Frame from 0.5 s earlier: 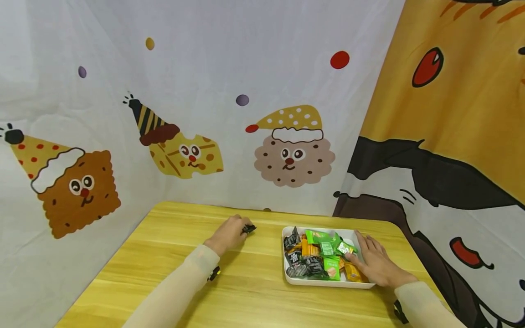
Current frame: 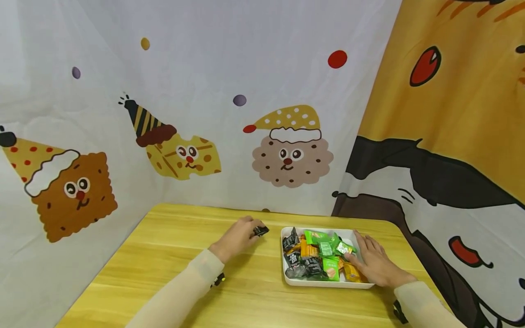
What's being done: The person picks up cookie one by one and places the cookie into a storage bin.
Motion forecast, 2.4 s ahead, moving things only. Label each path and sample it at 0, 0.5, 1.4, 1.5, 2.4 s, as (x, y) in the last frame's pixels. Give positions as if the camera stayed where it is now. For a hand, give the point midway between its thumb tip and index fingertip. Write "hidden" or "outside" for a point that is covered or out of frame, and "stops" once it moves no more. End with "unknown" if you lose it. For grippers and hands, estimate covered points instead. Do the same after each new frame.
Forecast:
black wrapped cookie: (260, 231) (277, 237) (297, 258) (300, 260) (306, 268)
left hand: (264, 233) (280, 241) (303, 263) (305, 264) (309, 272)

